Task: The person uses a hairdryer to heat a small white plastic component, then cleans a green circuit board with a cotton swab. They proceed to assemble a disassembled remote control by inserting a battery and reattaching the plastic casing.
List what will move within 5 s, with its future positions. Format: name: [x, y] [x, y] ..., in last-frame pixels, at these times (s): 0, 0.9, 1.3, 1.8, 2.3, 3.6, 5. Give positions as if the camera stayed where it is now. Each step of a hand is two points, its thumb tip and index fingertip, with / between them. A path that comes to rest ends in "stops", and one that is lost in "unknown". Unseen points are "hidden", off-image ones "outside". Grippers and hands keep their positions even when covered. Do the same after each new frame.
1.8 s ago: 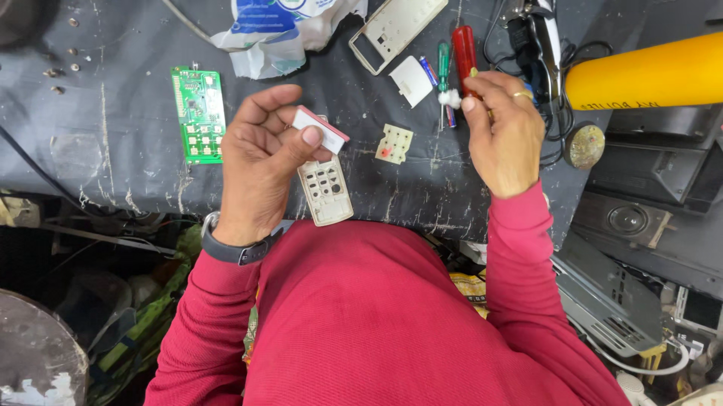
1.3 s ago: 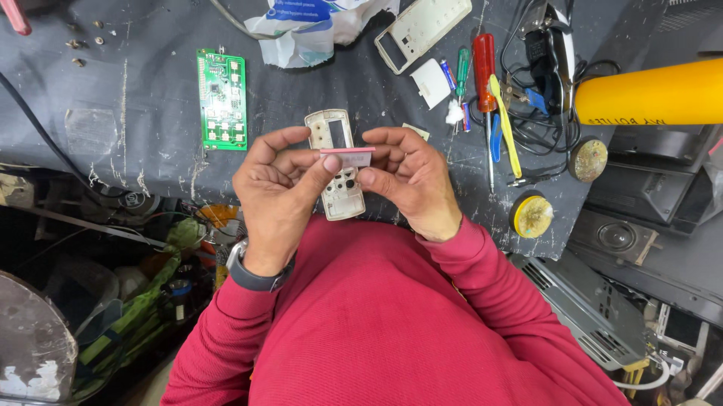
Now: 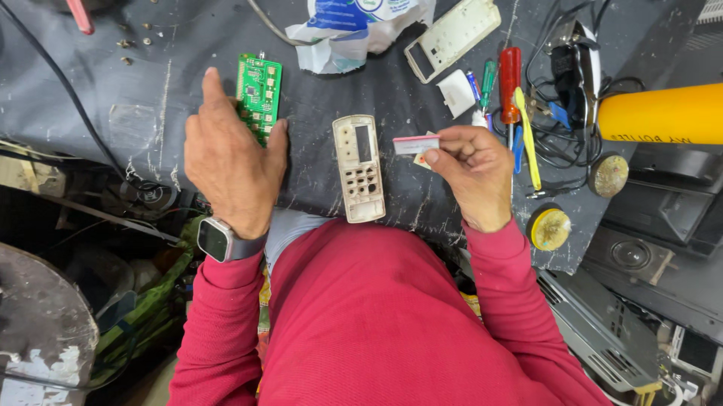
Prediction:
small white LCD panel with pink edge: [416, 144] [398, 153] [401, 153] [410, 156] [395, 157] [400, 176] [394, 170]
green and orange circuit board: [259, 99] [264, 117] [327, 149] [338, 153] [281, 118] [272, 125] [272, 125]
white remote front casing with button holes: [359, 169] [359, 169] [359, 169] [359, 169] [359, 169] [405, 179] [398, 180]
left hand: [282, 127]/[211, 74] [263, 132]/[246, 110] [321, 163]/[309, 142] [331, 166]/[319, 145] [286, 133]/[264, 112] [368, 197]/[364, 127] [368, 198]/[369, 166]
right hand: [432, 155]/[442, 136] [411, 148]/[417, 115] [414, 148]/[420, 113] [423, 150]/[416, 125] [408, 169]/[406, 155] [421, 185]/[442, 171] [417, 173]/[441, 164]

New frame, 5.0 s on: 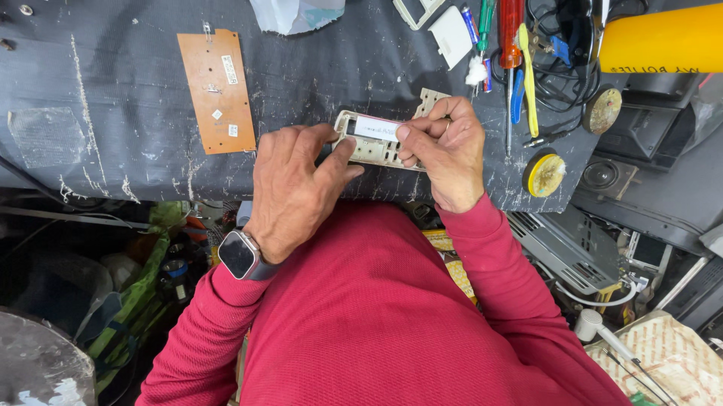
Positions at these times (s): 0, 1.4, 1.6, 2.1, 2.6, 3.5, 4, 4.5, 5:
small white LCD panel with pink edge: [377, 129] [371, 142] [365, 142] [362, 140] [362, 138] [367, 143] [375, 144] [377, 125] [390, 111]
white remote front casing with button holes: [386, 144] [382, 149] [382, 148] [381, 146] [382, 147] [384, 153] [389, 152] [389, 137] [397, 128]
left hand: [354, 171]/[352, 135] [346, 181]/[360, 162] [346, 182]/[359, 161] [344, 179]/[359, 158] [344, 176]/[358, 156] [367, 178]/[361, 154] [362, 180]/[361, 164] [338, 153]/[335, 139] [357, 162]/[355, 150]
right hand: [405, 129]/[432, 115] [393, 142]/[415, 123] [392, 143]/[413, 123] [388, 141]/[406, 121] [392, 148]/[400, 126] [400, 168]/[378, 149] [401, 173]/[393, 157] [421, 151]/[428, 133] [483, 93]/[497, 73]

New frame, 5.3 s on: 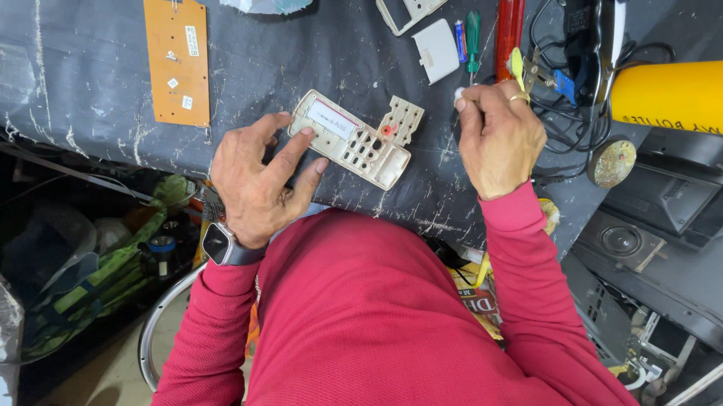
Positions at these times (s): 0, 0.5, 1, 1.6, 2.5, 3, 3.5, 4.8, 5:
white remote front casing with button holes: [350, 139] [346, 140] [350, 142] [355, 141] [324, 124] stops
rubber keypad with red button: [400, 121] [400, 121] [400, 121] [400, 121] [400, 121] [400, 121] [377, 160] [336, 138] [336, 137]
white cotton wad: [460, 99] [354, 145] hidden hidden [459, 120] stops
left hand: [321, 161]/[309, 131] [333, 170]/[317, 132] [329, 173]/[313, 134] [330, 176]/[314, 135] [256, 147]/[232, 128] [282, 153]/[265, 122] [298, 185]/[293, 160] [242, 167]/[241, 144] [242, 168]/[241, 145]
right hand: [465, 99]/[471, 93] [362, 144]/[367, 138] [334, 154]/[317, 144] [360, 150]/[356, 150] [371, 195]/[419, 151] [417, 131]/[438, 82] [370, 162]/[383, 148] [328, 132]/[298, 128] [321, 129]/[304, 113]

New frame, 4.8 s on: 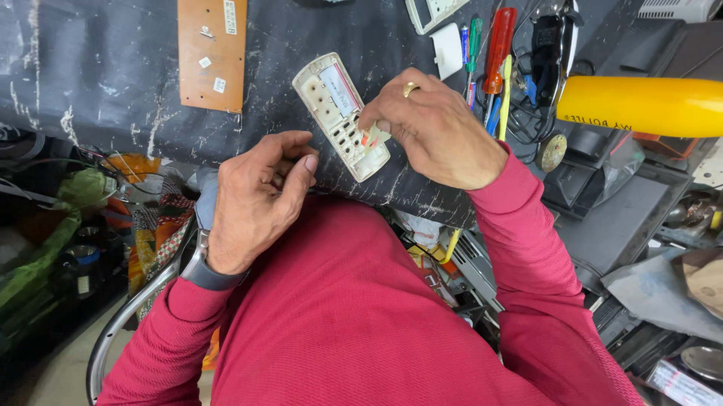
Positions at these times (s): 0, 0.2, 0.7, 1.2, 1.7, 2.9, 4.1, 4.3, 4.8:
small white LCD panel with pink edge: [339, 89] [339, 89] [339, 89] [339, 89] [339, 89] [339, 89] [346, 119] [344, 123] [340, 123]
white remote front casing with button holes: [341, 117] [341, 117] [341, 117] [341, 117] [341, 117] [332, 124] [335, 143] stops
rubber keypad with red button: [376, 134] [374, 134] [395, 131] [366, 164] [374, 167] [402, 159] [379, 189] [384, 194] [393, 192]
left hand: [309, 160]/[307, 137] [310, 160]/[308, 138] [320, 161]/[317, 140] [362, 170]/[362, 137] [361, 174]/[372, 122] [330, 121]/[325, 58] [353, 109]/[357, 78] [335, 97]/[371, 81] [296, 89]/[364, 90]
right hand: [392, 127]/[368, 123] [387, 124]/[372, 109] [412, 124]/[411, 96] [376, 183]/[375, 165] [369, 179]/[378, 158] [411, 160]/[406, 148] [388, 182]/[391, 166] [391, 182]/[395, 167] [400, 187]/[409, 171]

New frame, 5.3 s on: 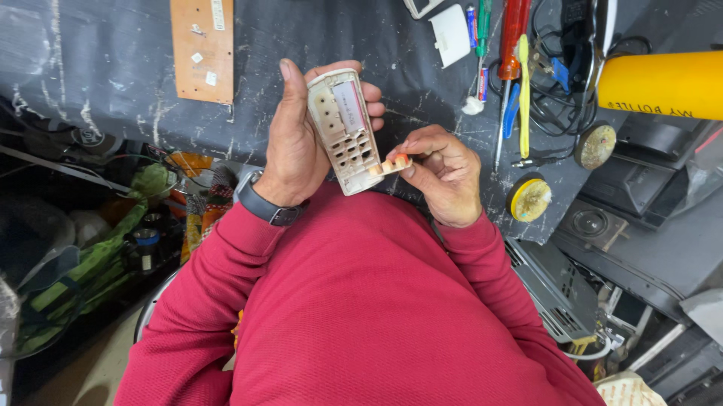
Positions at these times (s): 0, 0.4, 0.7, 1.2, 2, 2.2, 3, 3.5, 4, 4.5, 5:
small white LCD panel with pink edge: [349, 106] [351, 103] [349, 100] [349, 101] [351, 100] [352, 99] [355, 98] [351, 93] [356, 85] [379, 76] [385, 79]
white remote front casing with button holes: [345, 132] [346, 129] [346, 127] [345, 127] [346, 127] [347, 125] [350, 125] [347, 123] [358, 120] [373, 117] [381, 120]
rubber keypad with red button: [391, 166] [379, 177] [389, 164] [367, 165] [359, 149] [361, 147] [356, 146] [351, 145] [366, 144] [373, 142] [384, 145]
left hand: [280, 66]/[356, 67] [280, 64]/[357, 65] [278, 62]/[355, 60] [279, 61]/[355, 60] [280, 63]/[357, 60] [282, 62]/[359, 59] [285, 60]/[359, 56] [278, 52]/[355, 49] [273, 45]/[355, 38] [291, 17]/[386, 13] [298, 8]/[391, 13]
right hand: [403, 168]/[410, 150] [399, 173]/[404, 160] [399, 170]/[400, 144] [390, 164]/[390, 142] [377, 152]/[389, 143] [377, 153]/[390, 139] [359, 156]/[364, 127] [350, 187]/[352, 145] [363, 207]/[365, 137] [374, 172]/[372, 134] [390, 198]/[409, 156]

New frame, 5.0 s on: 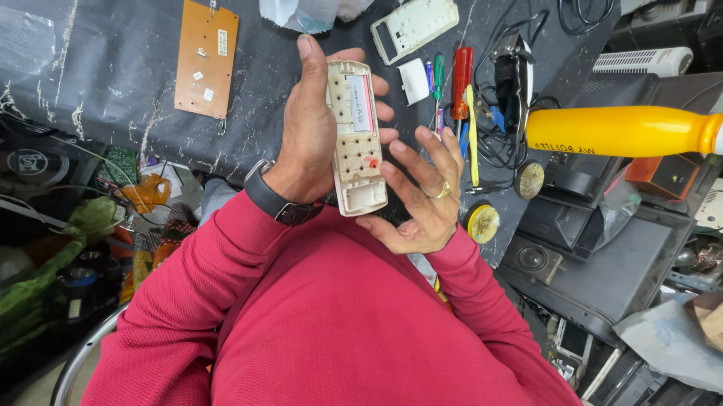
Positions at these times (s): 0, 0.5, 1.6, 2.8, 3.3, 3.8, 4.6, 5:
small white LCD panel with pink edge: [360, 103] [370, 116] [372, 126] [377, 130] [382, 130] [374, 125] [371, 120] [370, 120]
white remote front casing with button holes: [356, 138] [365, 150] [365, 158] [370, 162] [375, 163] [369, 158] stops
rubber keypad with red button: [359, 158] [367, 165] [368, 175] [370, 184] [376, 187] [372, 183] [372, 179] [368, 178]
left hand: [296, 39]/[363, 56] [314, 58]/[373, 70] [318, 69]/[371, 75] [320, 80]/[376, 74] [329, 87]/[376, 75] [320, 82]/[363, 66] [314, 71]/[361, 56] [312, 72]/[359, 52]
right hand: [363, 208]/[382, 163] [366, 206]/[380, 174] [388, 203]/[390, 193] [373, 245]/[373, 194] [355, 265]/[380, 196] [352, 225]/[380, 184] [362, 215]/[397, 173] [362, 210]/[384, 176]

